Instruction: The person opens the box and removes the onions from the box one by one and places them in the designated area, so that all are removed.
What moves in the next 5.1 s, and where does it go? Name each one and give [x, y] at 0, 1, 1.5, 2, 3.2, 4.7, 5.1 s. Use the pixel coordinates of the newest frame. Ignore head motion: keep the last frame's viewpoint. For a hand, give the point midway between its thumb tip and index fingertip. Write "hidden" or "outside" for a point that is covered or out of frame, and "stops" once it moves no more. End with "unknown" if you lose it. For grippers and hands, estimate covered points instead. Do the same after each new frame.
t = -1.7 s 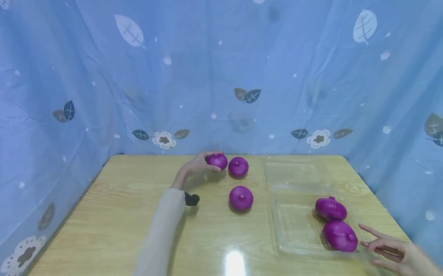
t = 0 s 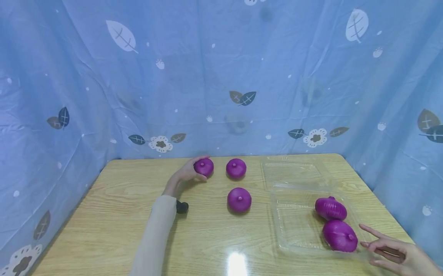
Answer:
purple onion: [340, 236] [340, 236] [340, 236] [340, 236] [340, 236] [334, 234] [325, 233]
left hand: [208, 168] [203, 166] [192, 161] [221, 178] [332, 223] [335, 218] [335, 227]

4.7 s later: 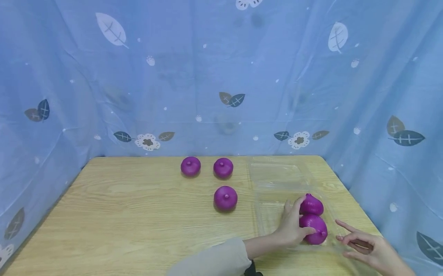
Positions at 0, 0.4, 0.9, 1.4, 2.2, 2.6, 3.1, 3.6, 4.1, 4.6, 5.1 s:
purple onion: [313, 229] [305, 228] [303, 231] [300, 223] [295, 215] [290, 217] [283, 211] [265, 201] [248, 192] [238, 197] [236, 209]
left hand: [314, 214] [314, 222] [309, 232] [306, 227] [302, 205] [297, 213] [290, 210] [272, 205] [256, 190] [249, 202] [247, 214]

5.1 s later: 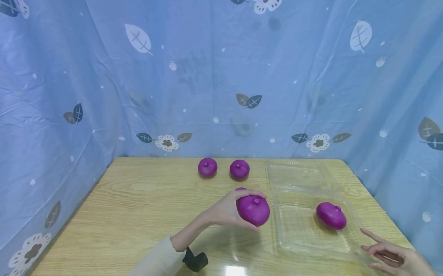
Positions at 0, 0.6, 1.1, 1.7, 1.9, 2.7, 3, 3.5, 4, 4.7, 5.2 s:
purple onion: [253, 210] [220, 197] [202, 200] [203, 198] [204, 198] [209, 197] stops
left hand: [264, 216] [229, 201] [209, 200] [210, 200] [211, 200] [216, 201] [216, 199] [212, 198] [211, 197] [217, 171] [281, 180]

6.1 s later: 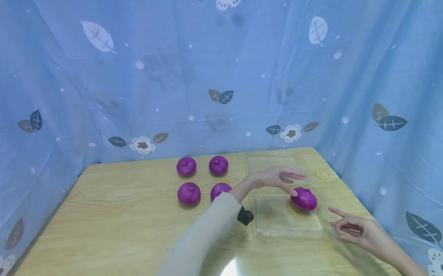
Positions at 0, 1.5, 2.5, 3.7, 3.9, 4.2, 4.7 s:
purple onion: [304, 199] [294, 192] [216, 178] [156, 172] [153, 167] [153, 167] hidden
left hand: [305, 187] [304, 198] [227, 180] [165, 172] [161, 168] [161, 169] unknown

